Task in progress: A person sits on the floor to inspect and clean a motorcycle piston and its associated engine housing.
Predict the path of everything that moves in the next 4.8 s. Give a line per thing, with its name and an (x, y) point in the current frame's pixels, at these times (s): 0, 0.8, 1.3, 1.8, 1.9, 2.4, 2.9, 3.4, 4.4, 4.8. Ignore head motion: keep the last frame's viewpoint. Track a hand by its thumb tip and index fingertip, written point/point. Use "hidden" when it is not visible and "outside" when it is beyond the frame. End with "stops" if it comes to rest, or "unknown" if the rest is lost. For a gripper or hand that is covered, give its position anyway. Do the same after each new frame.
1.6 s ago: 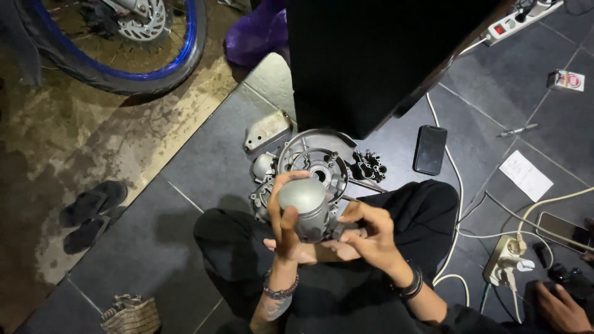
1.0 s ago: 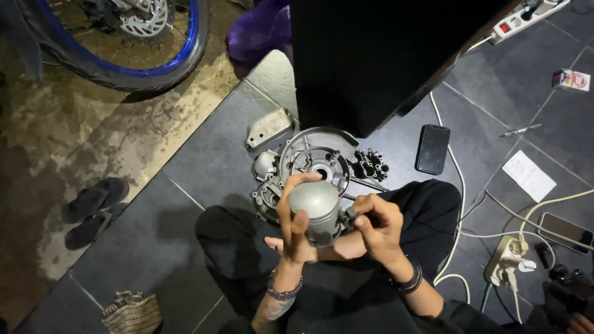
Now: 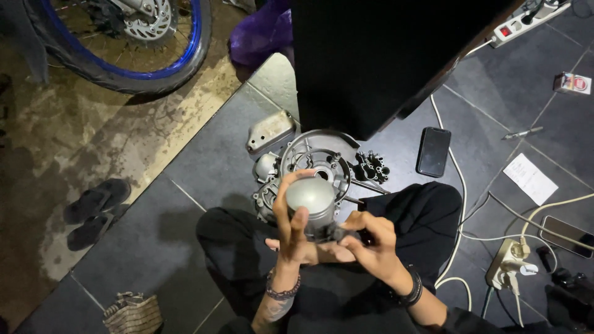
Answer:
silver motorcycle piston: (312, 207) (313, 204) (315, 207) (324, 212) (324, 210) (324, 214) (322, 210) (323, 214) stops
black-handled wire brush: (345, 233) (338, 239) (342, 231) (373, 204) (368, 212) (375, 206) (367, 219) (369, 205) (377, 202) (373, 216)
left hand: (304, 211)/(313, 172) (309, 214)/(312, 170) (318, 222)/(303, 177) (310, 222)/(327, 177) (316, 223)/(327, 177) (340, 239)/(323, 188) (333, 228)/(320, 184) (337, 233)/(321, 189) (332, 239)/(325, 185) (332, 239)/(322, 184)
right hand: (339, 240)/(347, 232) (332, 251)/(340, 233) (342, 238)/(344, 224) (368, 231)/(361, 201) (358, 247)/(355, 212) (357, 242)/(370, 206) (338, 271)/(354, 235) (354, 233)/(368, 203) (356, 240)/(364, 209) (346, 266)/(356, 229)

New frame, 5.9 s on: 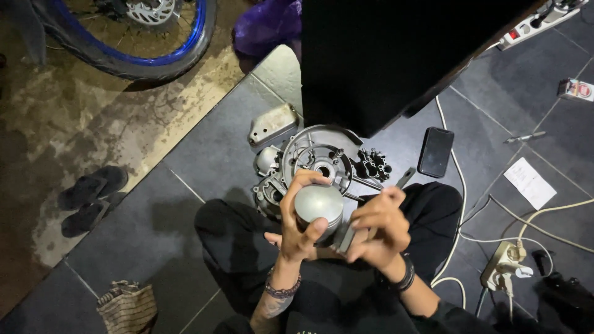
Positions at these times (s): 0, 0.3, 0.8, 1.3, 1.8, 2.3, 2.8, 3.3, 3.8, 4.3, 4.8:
silver motorcycle piston: (319, 212) (322, 213) (326, 219) (315, 209) (318, 209) (332, 217) (309, 209) (305, 205) (332, 201) (333, 209) (323, 207)
black-handled wire brush: (368, 219) (370, 216) (379, 199) (363, 216) (364, 218) (375, 208) (351, 217) (333, 224) (355, 213) (360, 210) (354, 225)
left hand: (329, 226)/(330, 184) (330, 228)/(333, 185) (335, 237)/(344, 189) (318, 214)/(323, 178) (321, 215)/(327, 178) (330, 218)/(341, 185) (294, 202)/(318, 176) (296, 195)/(313, 169) (338, 201)/(340, 164) (332, 209)/(345, 169) (316, 204)/(332, 165)
right hand: (343, 263)/(352, 227) (341, 266)/(351, 231) (361, 235)/(364, 204) (336, 239)/(354, 223) (351, 254)/(355, 220) (364, 237)/(361, 204) (347, 236)/(339, 206) (326, 239)/(340, 218) (352, 229)/(357, 219) (364, 219)/(364, 213) (353, 233)/(358, 227)

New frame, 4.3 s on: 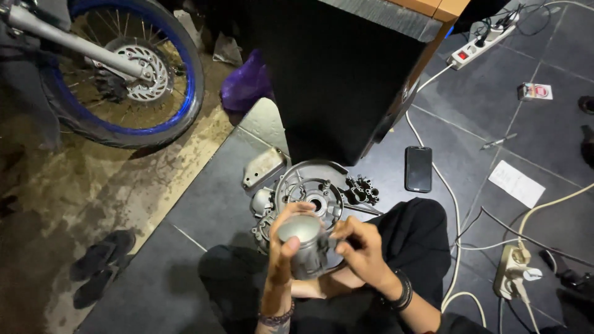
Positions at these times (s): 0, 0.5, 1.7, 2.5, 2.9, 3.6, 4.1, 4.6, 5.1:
silver motorcycle piston: (303, 243) (294, 242) (292, 240) (296, 243) (295, 244) (305, 245) (306, 245) (300, 245) (293, 243)
black-handled wire brush: (332, 241) (330, 257) (329, 249) (331, 242) (331, 246) (336, 244) (337, 245) (333, 251) (329, 262)
left hand: (299, 243)/(313, 205) (284, 241)/(300, 203) (284, 236)/(297, 198) (290, 244)/(305, 203) (289, 244)/(304, 204) (302, 245)/(318, 206) (305, 247)/(319, 206) (300, 248)/(310, 204) (292, 246)/(301, 202)
right hand: (335, 249)/(338, 243) (328, 264)/(335, 258) (329, 257)/(334, 253) (331, 250)/(338, 248) (330, 253)/(334, 247) (334, 251)/(342, 241) (334, 255)/(343, 242) (332, 263)/(339, 245) (325, 282)/(336, 257)

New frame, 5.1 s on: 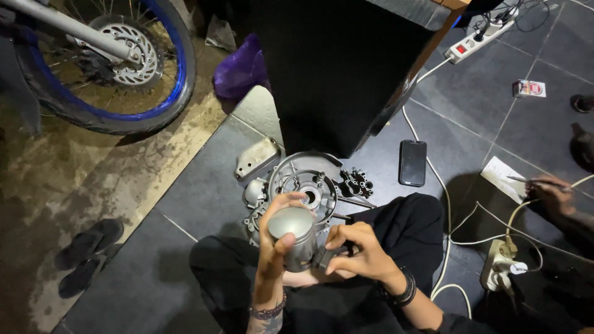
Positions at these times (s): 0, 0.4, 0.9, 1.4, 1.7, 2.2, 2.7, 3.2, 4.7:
black-handled wire brush: (329, 255) (329, 255) (337, 222) (354, 217) (358, 215) (352, 233) (352, 229) (354, 226) (353, 233)
left hand: (294, 239)/(302, 194) (289, 237)/(296, 191) (287, 234)/(298, 195) (296, 247)/(315, 213) (299, 249)/(315, 215) (292, 255)/(309, 217) (288, 255)/(308, 219) (292, 258)/(311, 219) (290, 252)/(307, 218)
right hand: (325, 276)/(336, 250) (322, 272)/(330, 249) (322, 266)/(325, 231) (332, 258)/(341, 227) (333, 257)/(344, 227) (323, 289)/(333, 255) (324, 281)/(334, 248) (329, 275)/(338, 242) (322, 284)/(331, 251)

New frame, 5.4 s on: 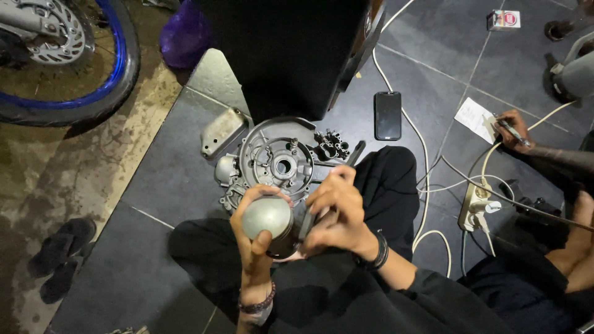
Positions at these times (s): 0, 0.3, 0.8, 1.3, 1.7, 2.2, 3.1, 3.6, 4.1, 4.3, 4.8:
black-handled wire brush: (329, 195) (331, 191) (325, 203) (329, 195) (335, 184) (326, 204) (321, 204) (326, 190) (326, 205) (325, 200) (328, 191)
left hand: (269, 240)/(278, 192) (274, 236)/(278, 191) (266, 233)/(276, 192) (274, 232)/(278, 191) (281, 237)/(286, 193) (266, 233)/(277, 193) (266, 231)/(272, 192) (269, 237)/(278, 194) (272, 231)/(278, 193) (277, 229)/(277, 191) (278, 229)/(276, 192)
right hand: (304, 249)/(310, 214) (304, 248)/(311, 210) (296, 263)/(305, 225) (301, 248)/(309, 214) (309, 235)/(316, 201) (302, 264)/(307, 228) (297, 264)/(304, 227) (301, 245)/(308, 209) (294, 267)/(306, 231) (299, 262)/(307, 221) (302, 248)/(313, 205)

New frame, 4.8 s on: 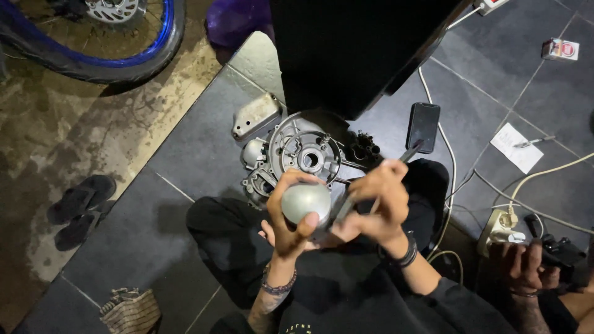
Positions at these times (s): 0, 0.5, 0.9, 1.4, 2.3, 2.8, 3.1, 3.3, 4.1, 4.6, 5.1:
silver motorcycle piston: (306, 208) (303, 206) (307, 208) (300, 209) (305, 237) (295, 226) (296, 220) (307, 216) (300, 208) (295, 210) (292, 210)
black-handled wire brush: (369, 189) (359, 204) (367, 182) (359, 201) (319, 182) (296, 172) (298, 167) (309, 165) (299, 163) (292, 166) (291, 166)
left hand: (319, 217)/(317, 181) (315, 217)/(313, 179) (319, 221)/(317, 184) (311, 221)/(311, 182) (289, 257)/(310, 198) (286, 241)/(312, 188) (284, 243)/(315, 186) (296, 236)/(324, 180) (295, 220)/(312, 176) (290, 219)/(306, 178) (289, 219)/(306, 180)
right hand: (336, 241)/(350, 201) (324, 262)/(334, 227) (343, 234)/(347, 199) (334, 249)/(337, 214) (321, 156)/(318, 104) unknown

